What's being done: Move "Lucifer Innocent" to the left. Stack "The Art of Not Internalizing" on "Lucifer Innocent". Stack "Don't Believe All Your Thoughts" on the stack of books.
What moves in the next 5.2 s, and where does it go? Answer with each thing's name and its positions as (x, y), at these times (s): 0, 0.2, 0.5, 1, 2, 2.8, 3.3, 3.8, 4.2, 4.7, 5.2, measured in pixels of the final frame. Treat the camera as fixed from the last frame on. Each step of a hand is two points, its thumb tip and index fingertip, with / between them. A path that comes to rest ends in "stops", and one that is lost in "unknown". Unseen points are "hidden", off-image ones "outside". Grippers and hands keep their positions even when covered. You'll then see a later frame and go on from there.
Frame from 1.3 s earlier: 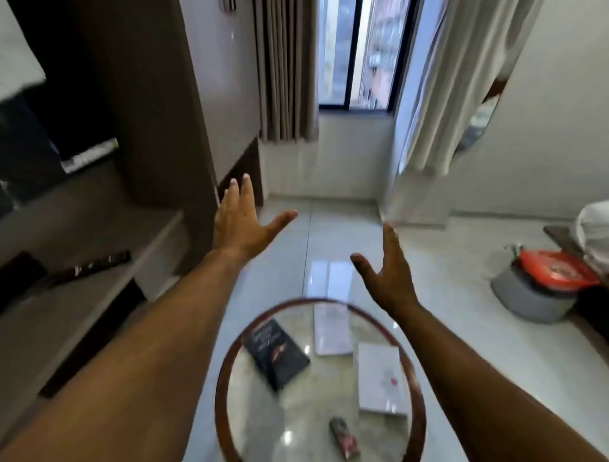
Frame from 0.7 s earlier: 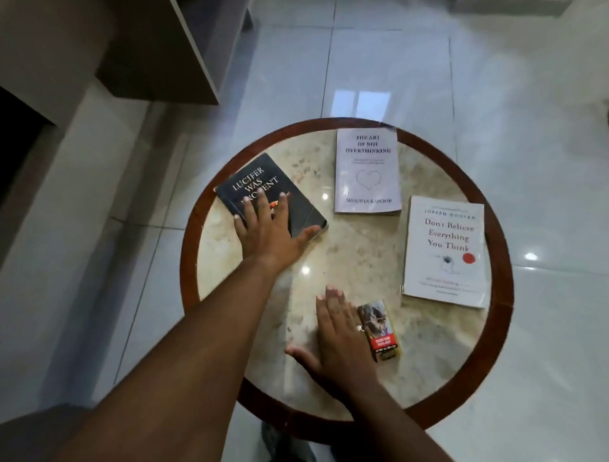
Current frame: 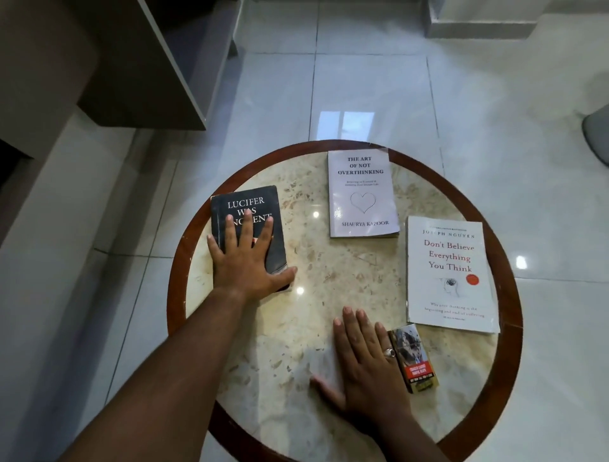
pale lilac book "The Art of Not Overthinking": (363, 192) (363, 192) (363, 191) (325, 206) (251, 241) (253, 241) (253, 241) (253, 241) hidden hidden hidden
white book "Don't Believe Everything You Think": (450, 272) (450, 272) (450, 272) (450, 272) (450, 272) (437, 261) (349, 220) (262, 208) (245, 242) (247, 242) (292, 212)
left hand: (296, 265)/(266, 215) (323, 242)/(291, 198) (402, 207)/(362, 173) (369, 218)/(310, 169) (292, 241)/(230, 210) (492, 297)/(473, 226) (386, 248)/(337, 188) (306, 216)/(223, 182) (281, 246)/(202, 233) (238, 233)/(230, 235) (255, 180)/(253, 177)
right hand: (314, 375)/(341, 321) (313, 377)/(340, 324) (329, 354)/(337, 330) (315, 376)/(341, 323) (315, 373)/(341, 320) unknown

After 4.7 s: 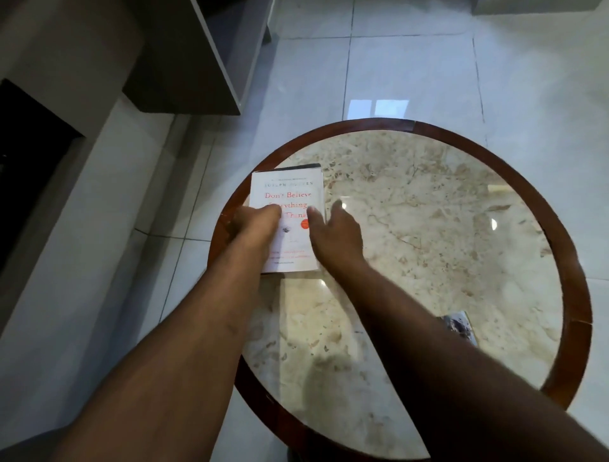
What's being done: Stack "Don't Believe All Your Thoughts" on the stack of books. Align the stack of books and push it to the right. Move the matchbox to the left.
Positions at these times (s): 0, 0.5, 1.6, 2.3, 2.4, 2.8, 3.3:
white book "Don't Believe Everything You Think": (285, 220) (341, 181) (473, 210) (483, 211) stops
small red-labelled matchbox: (459, 330) (459, 330) (459, 330) (464, 350) (437, 334) (304, 240) (298, 236)
left hand: (277, 210)/(268, 212) (308, 142)/(302, 145) (442, 174)/(438, 203) (488, 389)/(433, 311) (455, 372)/(414, 301) (307, 269)/(299, 211) (306, 266)/(291, 196)
right hand: (310, 206)/(325, 213) (383, 135)/(374, 150) (509, 181)/(505, 200) (504, 341)/(512, 318) (480, 354)/(494, 326) (365, 355)/(407, 301) (357, 351)/(400, 295)

